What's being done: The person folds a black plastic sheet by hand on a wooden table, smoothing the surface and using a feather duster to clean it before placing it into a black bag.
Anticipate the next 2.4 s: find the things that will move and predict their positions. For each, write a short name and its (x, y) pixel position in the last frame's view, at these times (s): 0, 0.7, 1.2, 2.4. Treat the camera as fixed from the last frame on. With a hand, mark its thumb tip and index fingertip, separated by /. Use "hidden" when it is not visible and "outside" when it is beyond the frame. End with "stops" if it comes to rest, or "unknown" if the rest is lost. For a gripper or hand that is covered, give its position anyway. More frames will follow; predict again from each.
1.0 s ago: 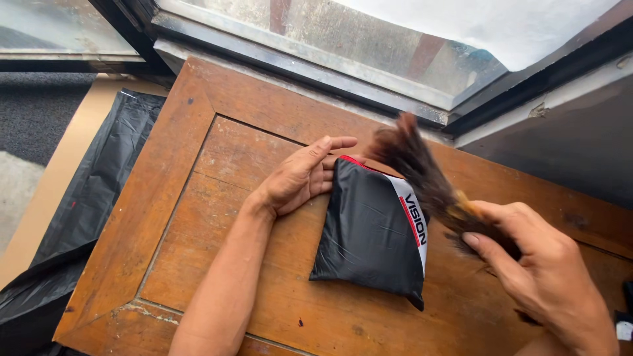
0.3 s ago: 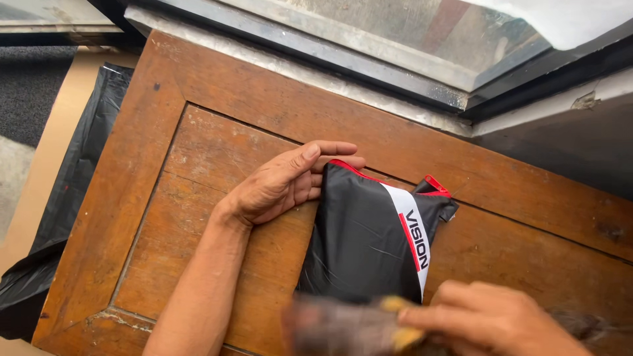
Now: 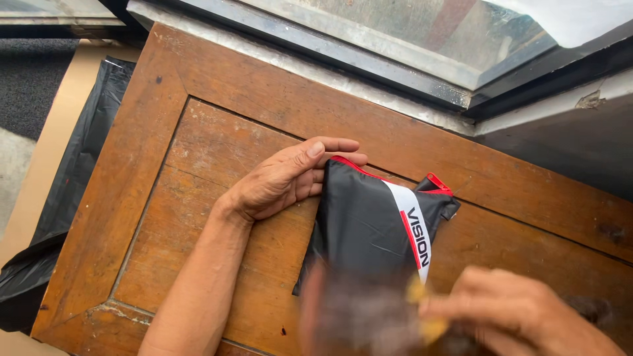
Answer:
brown feather duster: (415, 311) (418, 242) (417, 233) (472, 178)
left hand: (324, 146)/(357, 148) (336, 178)/(355, 147) (332, 171)/(353, 146) (370, 229)/(343, 127)
right hand: (461, 311)/(426, 300) (442, 277)/(430, 227) (508, 265)/(488, 233) (542, 257)/(540, 219)

